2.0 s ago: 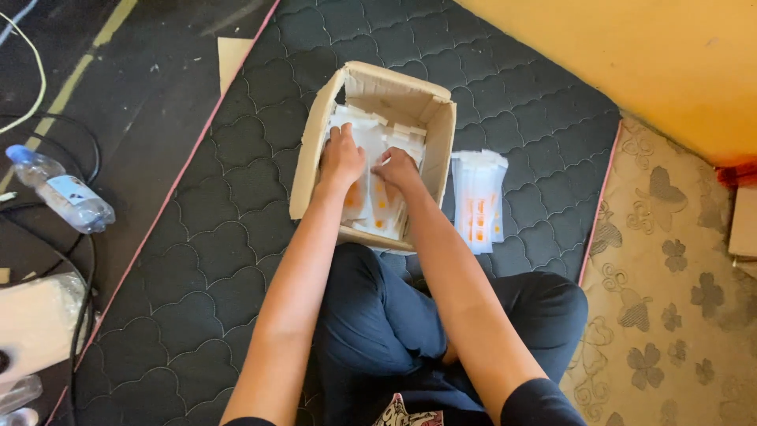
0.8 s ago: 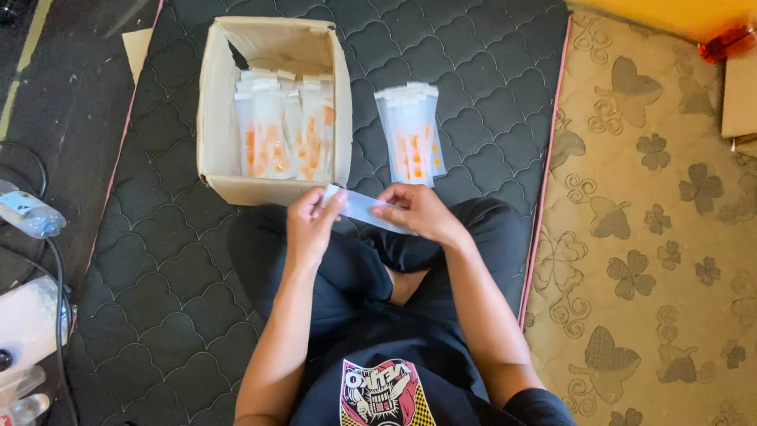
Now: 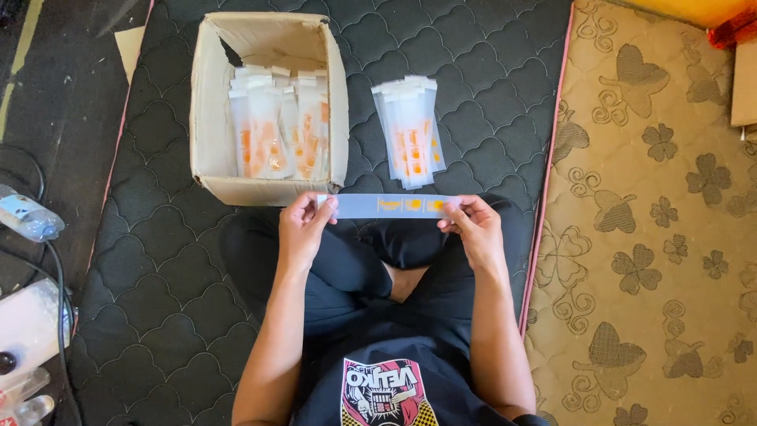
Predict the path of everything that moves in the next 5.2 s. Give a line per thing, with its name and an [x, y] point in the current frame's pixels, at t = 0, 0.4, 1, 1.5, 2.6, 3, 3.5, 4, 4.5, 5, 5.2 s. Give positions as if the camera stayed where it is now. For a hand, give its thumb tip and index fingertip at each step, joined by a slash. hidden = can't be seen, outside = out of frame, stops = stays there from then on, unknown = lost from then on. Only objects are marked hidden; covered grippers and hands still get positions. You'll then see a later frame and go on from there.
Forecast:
translucent plastic sleeve with orange print: [386, 206] [386, 202] [387, 202] [400, 224] [386, 223] [384, 221] [391, 216] [425, 214] [408, 213] stops
left hand: [334, 203]/[334, 201] [336, 196]/[335, 198] [333, 200]/[331, 203] [394, 218]/[391, 198] [406, 162]/[403, 167] [398, 161]/[397, 162] [390, 160]/[391, 159] [365, 207]/[365, 201] [355, 216]/[353, 214] [344, 216]/[345, 212] [345, 215]/[348, 211]
right hand: [451, 206]/[452, 203] [451, 203]/[451, 200] [446, 201]/[447, 197] [416, 199]/[419, 189] [373, 265]/[376, 257] [375, 263]/[379, 257] [388, 260]/[393, 254] [448, 227]/[455, 226] [398, 217]/[401, 220] [441, 216]/[444, 217] [443, 215]/[445, 216]

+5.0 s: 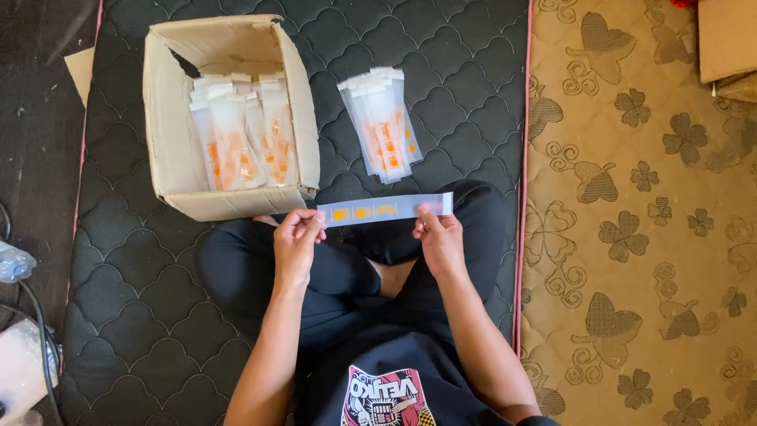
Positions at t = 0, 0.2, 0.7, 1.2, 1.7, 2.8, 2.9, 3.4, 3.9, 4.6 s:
translucent plastic sleeve with orange print: [384, 209] [386, 209] [388, 209] [394, 205] [387, 211] [371, 198] [372, 194] [368, 192] [375, 199] [391, 218]
left hand: [322, 220]/[323, 215] [323, 218]/[325, 214] [324, 217]/[324, 213] [337, 229]/[319, 217] [386, 188]/[382, 187] [367, 154]/[367, 156] [367, 151]/[367, 152] [362, 147]/[362, 147] [366, 153]/[366, 150] [401, 197]/[399, 181]
right hand: [421, 208]/[424, 208] [422, 206]/[425, 207] [423, 204]/[428, 206] [427, 193]/[428, 192] [384, 200]/[388, 194] [380, 257]/[378, 251] [381, 251]/[378, 246] [375, 253]/[375, 249] [387, 259]/[385, 264] [392, 205]/[394, 201]

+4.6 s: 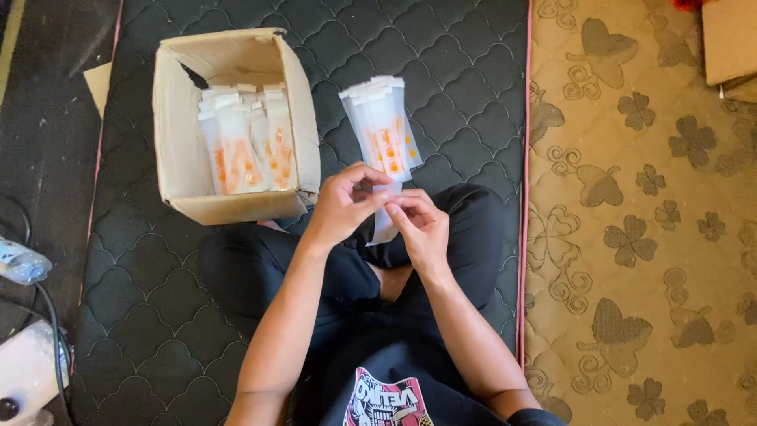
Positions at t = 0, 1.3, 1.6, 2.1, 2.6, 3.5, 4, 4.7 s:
translucent plastic sleeve with orange print: [386, 218] [378, 212] [377, 212] [401, 207] [393, 222] [387, 210] [387, 211] [387, 217]
left hand: [394, 196]/[393, 181] [368, 153]/[370, 149] [368, 152]/[370, 147] [338, 185]/[340, 181] [351, 228]/[350, 223] [324, 217]/[323, 215] [322, 218]/[322, 216] [388, 217]/[381, 209]
right hand: [387, 205]/[389, 201] [382, 262]/[384, 256] [381, 260]/[384, 256] [445, 223]/[448, 226] [368, 221]/[373, 227] [430, 208]/[429, 210] [429, 206]/[431, 207] [384, 217]/[399, 192]

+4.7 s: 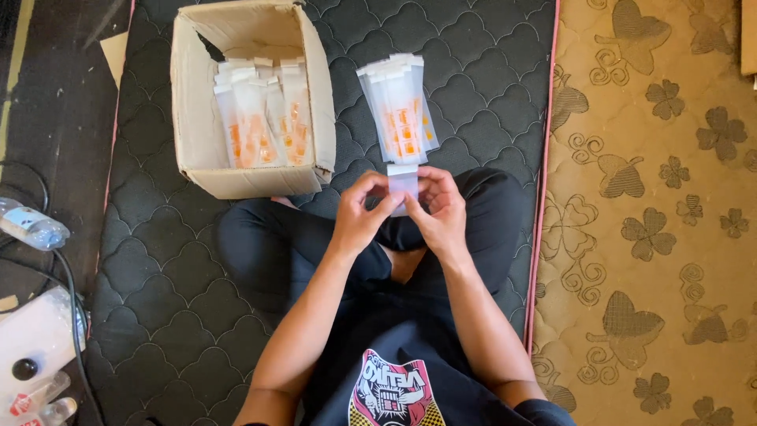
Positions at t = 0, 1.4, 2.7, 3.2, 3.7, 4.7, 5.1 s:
translucent plastic sleeve with orange print: [403, 196] [384, 194] [390, 198] [380, 190] [381, 190] [405, 212] [401, 203]
left hand: [405, 196]/[398, 188] [382, 148]/[379, 157] [361, 204]/[357, 204] [336, 196]/[334, 194] [337, 192]/[335, 190] [366, 247]/[366, 244] [391, 195]/[390, 179]
right hand: [401, 196]/[417, 171] [387, 248]/[396, 230] [387, 203]/[392, 210] [443, 192]/[447, 191] [444, 192]/[448, 191] [450, 175]/[454, 171] [406, 194]/[418, 163]

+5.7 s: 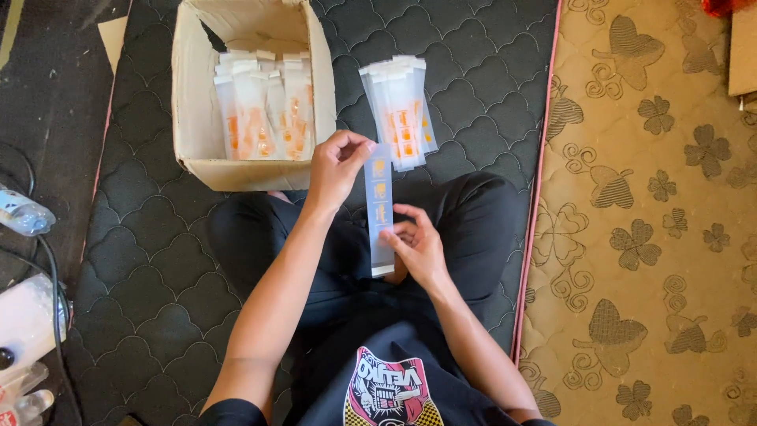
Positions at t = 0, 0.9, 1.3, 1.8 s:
left hand: [374, 146]/[373, 148] [382, 132]/[383, 133] [379, 132]/[380, 133] [381, 138]/[381, 140]
right hand: [383, 235]/[396, 205] [390, 248]/[389, 241] [385, 251]/[383, 248] [388, 263]/[389, 260]

